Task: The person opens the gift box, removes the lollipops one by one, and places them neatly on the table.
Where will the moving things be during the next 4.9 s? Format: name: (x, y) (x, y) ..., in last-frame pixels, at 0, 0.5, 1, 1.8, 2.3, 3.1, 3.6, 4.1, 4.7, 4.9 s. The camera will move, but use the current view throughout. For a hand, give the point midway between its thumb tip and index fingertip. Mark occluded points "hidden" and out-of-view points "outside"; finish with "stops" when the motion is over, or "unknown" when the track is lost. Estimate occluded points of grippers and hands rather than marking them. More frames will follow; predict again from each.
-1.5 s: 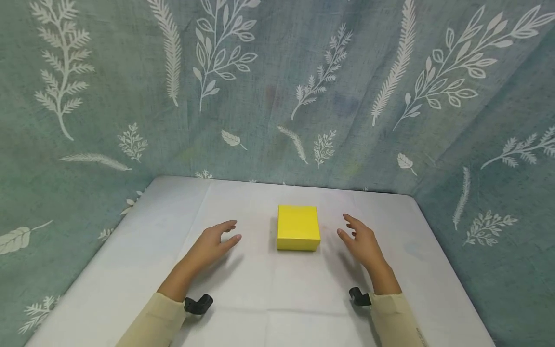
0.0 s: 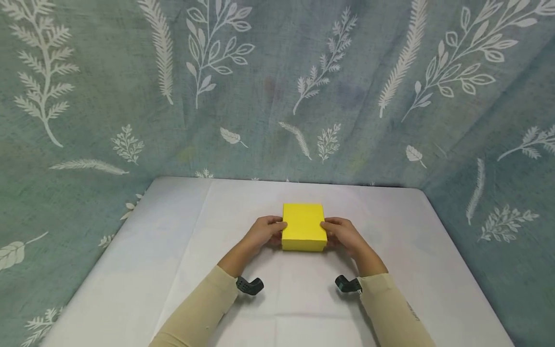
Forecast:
yellow square box lid: (304, 223) (304, 222) (305, 220) (295, 224) (280, 218) (262, 212) (245, 222) (226, 238) (213, 244) (213, 244)
left hand: (275, 221) (275, 218) (275, 213) (264, 205) (249, 199) (228, 212) (215, 230) (194, 244) (187, 247) (187, 248)
right hand: (311, 220) (310, 220) (312, 216) (302, 212) (291, 208) (271, 211) (254, 225) (237, 242) (223, 253) (221, 252)

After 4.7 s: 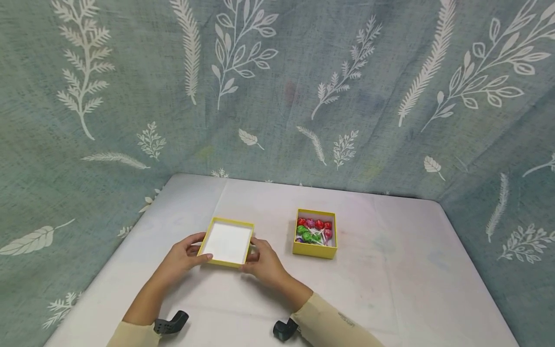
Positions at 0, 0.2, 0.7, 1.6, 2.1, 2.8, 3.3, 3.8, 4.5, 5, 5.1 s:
left hand: (201, 243) (201, 244) (202, 243) (203, 229) (255, 232) (285, 230) stops
right hand: (236, 252) (234, 250) (235, 248) (243, 247) (267, 235) (295, 221) (292, 221) (289, 222) stops

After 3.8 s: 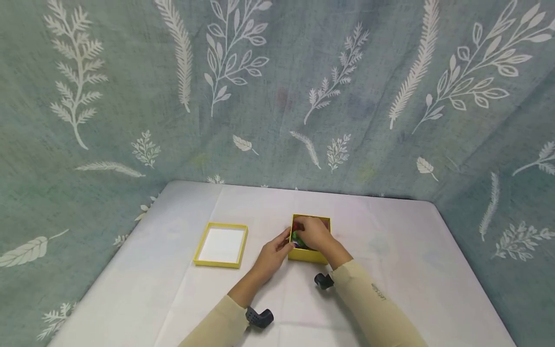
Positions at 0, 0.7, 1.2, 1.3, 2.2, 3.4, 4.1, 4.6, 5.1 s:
red lollipop: hidden hidden hidden hidden (297, 229) (321, 220) (344, 220) (347, 226) (346, 227)
right hand: (284, 226) (283, 228) (282, 229) (283, 228) (284, 227) (307, 217) (331, 217) (335, 223) (334, 225)

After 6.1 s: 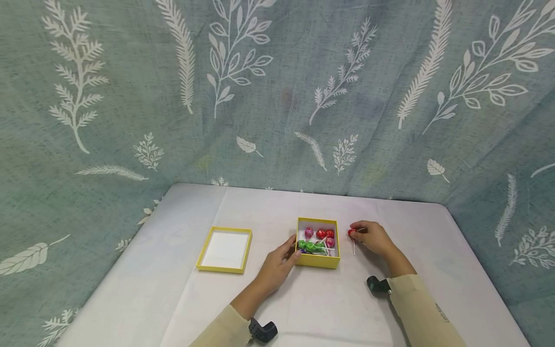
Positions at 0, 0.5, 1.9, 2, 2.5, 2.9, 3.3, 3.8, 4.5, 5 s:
pink lollipop: (309, 232) (309, 232) (309, 232) (309, 232) (309, 232) (306, 234) (305, 234) (304, 234) (306, 224) (309, 218)
right hand: (340, 230) (340, 223) (301, 223) (299, 224) (295, 229) (293, 230) (293, 230) (291, 232) (292, 224) (295, 217)

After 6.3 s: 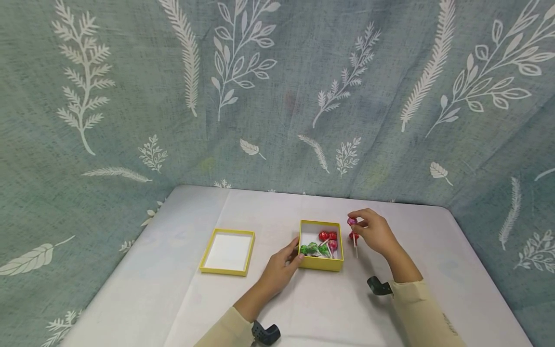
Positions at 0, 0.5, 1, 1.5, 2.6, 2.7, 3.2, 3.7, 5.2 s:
pink lollipop: (352, 222) (366, 228) (369, 234) stops
right hand: (338, 220) (353, 226) (355, 233) (355, 234) (356, 225) (353, 224) (336, 223) (321, 222) (299, 237)

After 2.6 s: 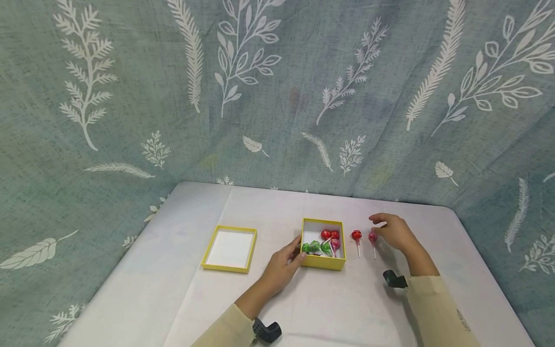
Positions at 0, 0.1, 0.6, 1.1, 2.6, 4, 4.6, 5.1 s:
red lollipop: (326, 234) (326, 234) (326, 234) (326, 234) hidden (305, 239) (307, 232) (318, 223)
right hand: (359, 224) (356, 223) (339, 222) (324, 221) (301, 236) (294, 235) (295, 232) (304, 219)

